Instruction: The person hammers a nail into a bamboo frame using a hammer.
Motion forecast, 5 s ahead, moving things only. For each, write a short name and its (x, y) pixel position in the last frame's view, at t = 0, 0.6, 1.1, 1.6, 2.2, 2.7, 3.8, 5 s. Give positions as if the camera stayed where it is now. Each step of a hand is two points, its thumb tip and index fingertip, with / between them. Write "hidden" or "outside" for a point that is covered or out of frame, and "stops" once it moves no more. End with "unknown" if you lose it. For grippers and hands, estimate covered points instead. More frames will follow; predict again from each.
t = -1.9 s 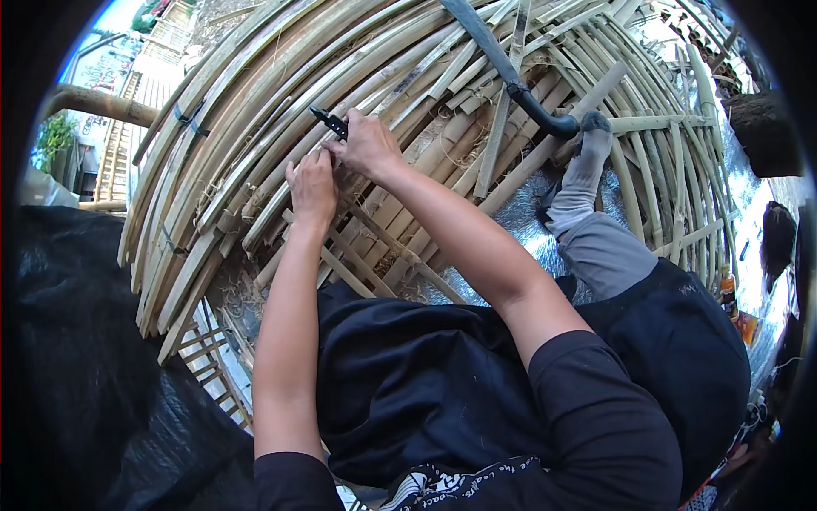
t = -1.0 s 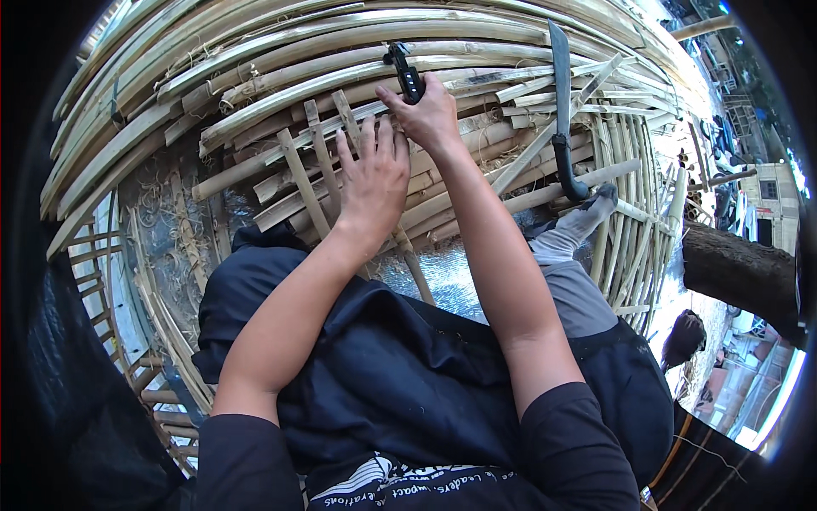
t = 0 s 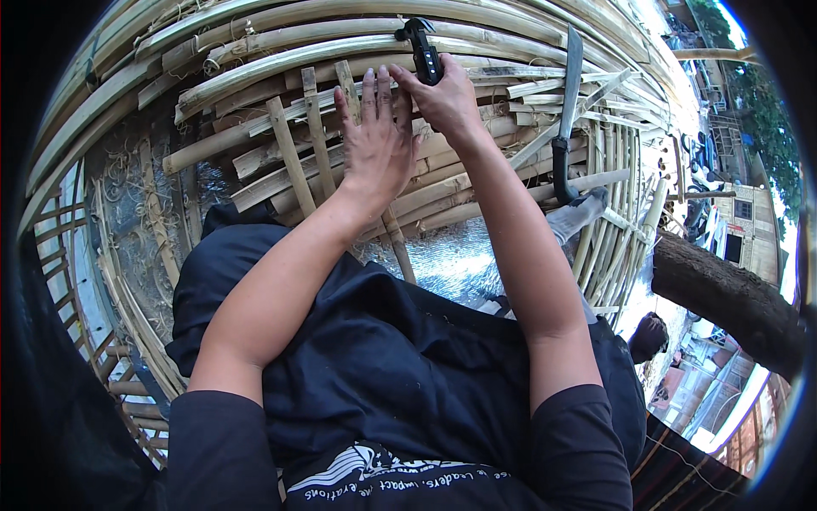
black multi-tool claw hammer: (425, 55) (441, 52) (526, 157) (448, 93) (436, 98) (444, 90) (440, 93) (437, 94)
right hand: (388, 73)/(422, 75) (409, 72)/(446, 79) (529, 184)/(538, 165) (448, 117)/(460, 98) (437, 121)/(444, 90) (441, 113)/(452, 88) (441, 116)/(450, 94) (438, 121)/(447, 101)

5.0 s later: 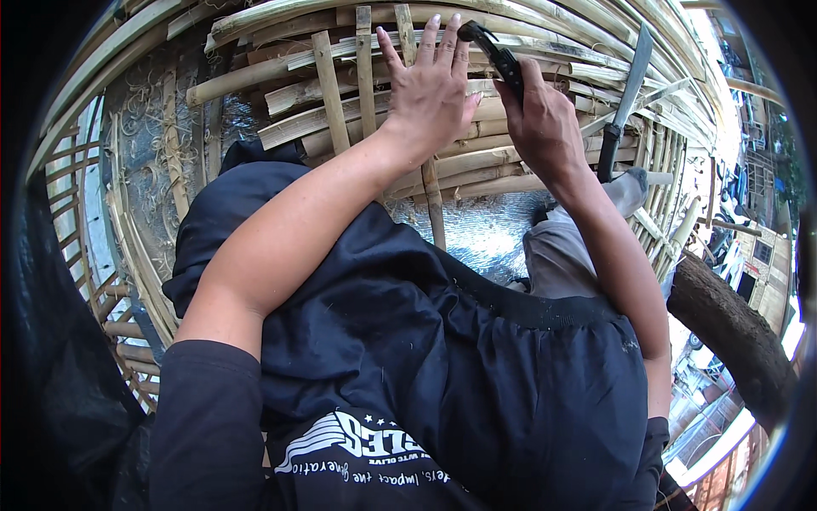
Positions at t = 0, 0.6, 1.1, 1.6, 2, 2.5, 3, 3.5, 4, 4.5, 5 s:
black multi-tool claw hammer: (502, 57) (522, 52) (511, 53) (510, 55) (507, 56) (511, 56) (510, 51) (515, 54) (544, 45) (506, 53) (501, 58)
right hand: (499, 85)/(511, 66) (508, 76)/(524, 52) (505, 73)/(516, 68) (503, 77)/(516, 70) (501, 81)/(514, 62) (500, 79)/(517, 59) (502, 77)/(519, 55) (501, 83)/(518, 63) (517, 64)/(539, 53) (501, 80)/(519, 72) (499, 85)/(513, 69)

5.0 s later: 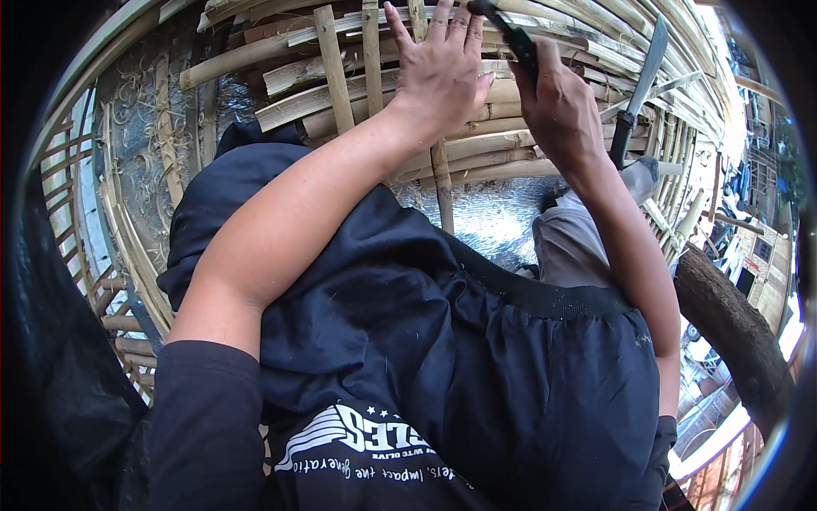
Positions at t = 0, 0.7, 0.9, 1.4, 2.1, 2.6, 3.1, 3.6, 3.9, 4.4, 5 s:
black multi-tool claw hammer: (517, 38) (531, 37) (524, 37) (519, 37) (569, 32) (565, 34) (547, 41) (533, 39) (547, 39) (529, 40) (553, 36)
right hand: (514, 66)/(530, 51) (520, 60)/(537, 50) (516, 62)/(535, 48) (515, 66)/(529, 51) (536, 44)/(561, 37) (539, 49)/(564, 46) (529, 57)/(551, 48) (517, 63)/(538, 58) (529, 61)/(551, 54) (518, 67)/(538, 56) (536, 52)/(561, 50)

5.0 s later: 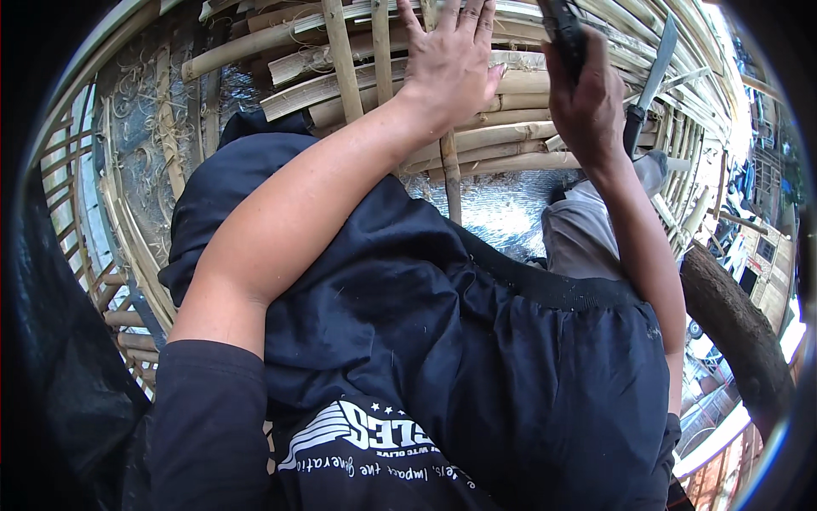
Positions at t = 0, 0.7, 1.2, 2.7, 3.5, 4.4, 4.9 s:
black multi-tool claw hammer: (564, 28) (614, 40) (548, 36) (559, 34) (623, 32) (555, 35) (639, 32)
right hand: (546, 44)/(572, 42) (566, 47)/(592, 39) (538, 52)/(558, 41) (550, 46)/(571, 44) (560, 35)/(588, 29) (544, 48)/(562, 36) (561, 36)/(579, 38)

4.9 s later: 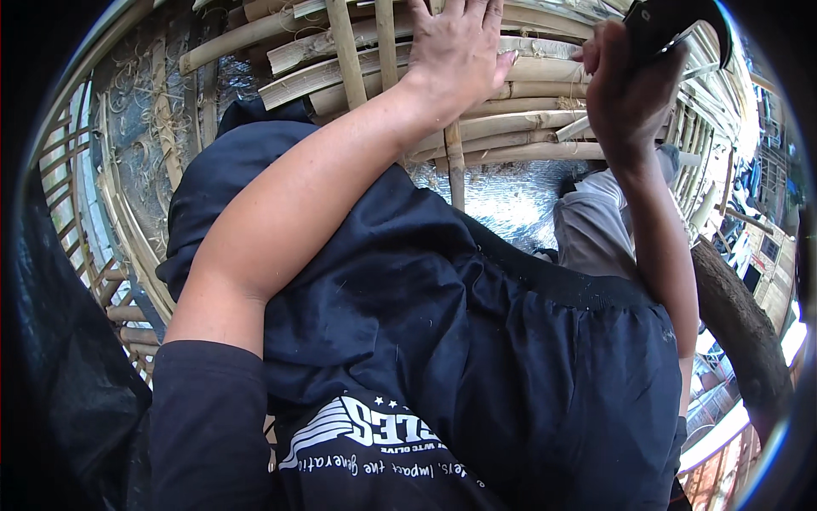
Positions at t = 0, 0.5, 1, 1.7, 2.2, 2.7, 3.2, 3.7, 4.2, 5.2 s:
black multi-tool claw hammer: (660, 26) (581, 25) (646, 29) (680, 25) (690, 59) (693, 93) (675, 103) (657, 91) (633, 72) (607, 73)
right hand: (580, 24)/(597, 27) (565, 32)/(585, 27) (580, 24)/(597, 30) (644, 36)/(641, 41) (676, 70)/(662, 68) (685, 103)/(670, 93) (666, 103)/(663, 89) (643, 104)/(638, 84) (621, 94)/(614, 82) (598, 99)/(598, 81)

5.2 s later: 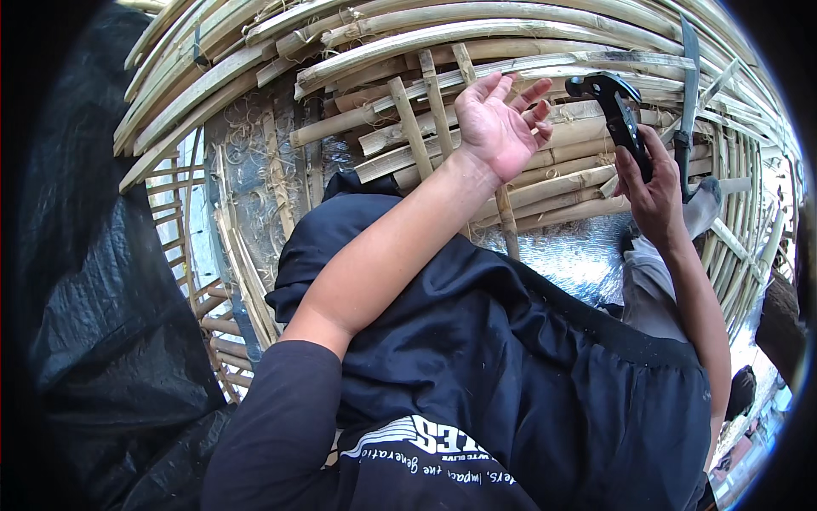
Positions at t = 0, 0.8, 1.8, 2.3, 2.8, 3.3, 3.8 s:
black multi-tool claw hammer: (620, 121) (636, 124) (563, 75) (592, 100) (567, 78) (569, 84) (573, 74)
left hand: (498, 76)/(514, 75) (544, 126)/(529, 65) (552, 125)/(521, 69) (543, 120)/(514, 61) stops
right hand: (616, 149)/(618, 131) (626, 150)/(629, 138) (562, 98)/(582, 96) (600, 126)/(613, 106) (567, 106)/(579, 89) stops

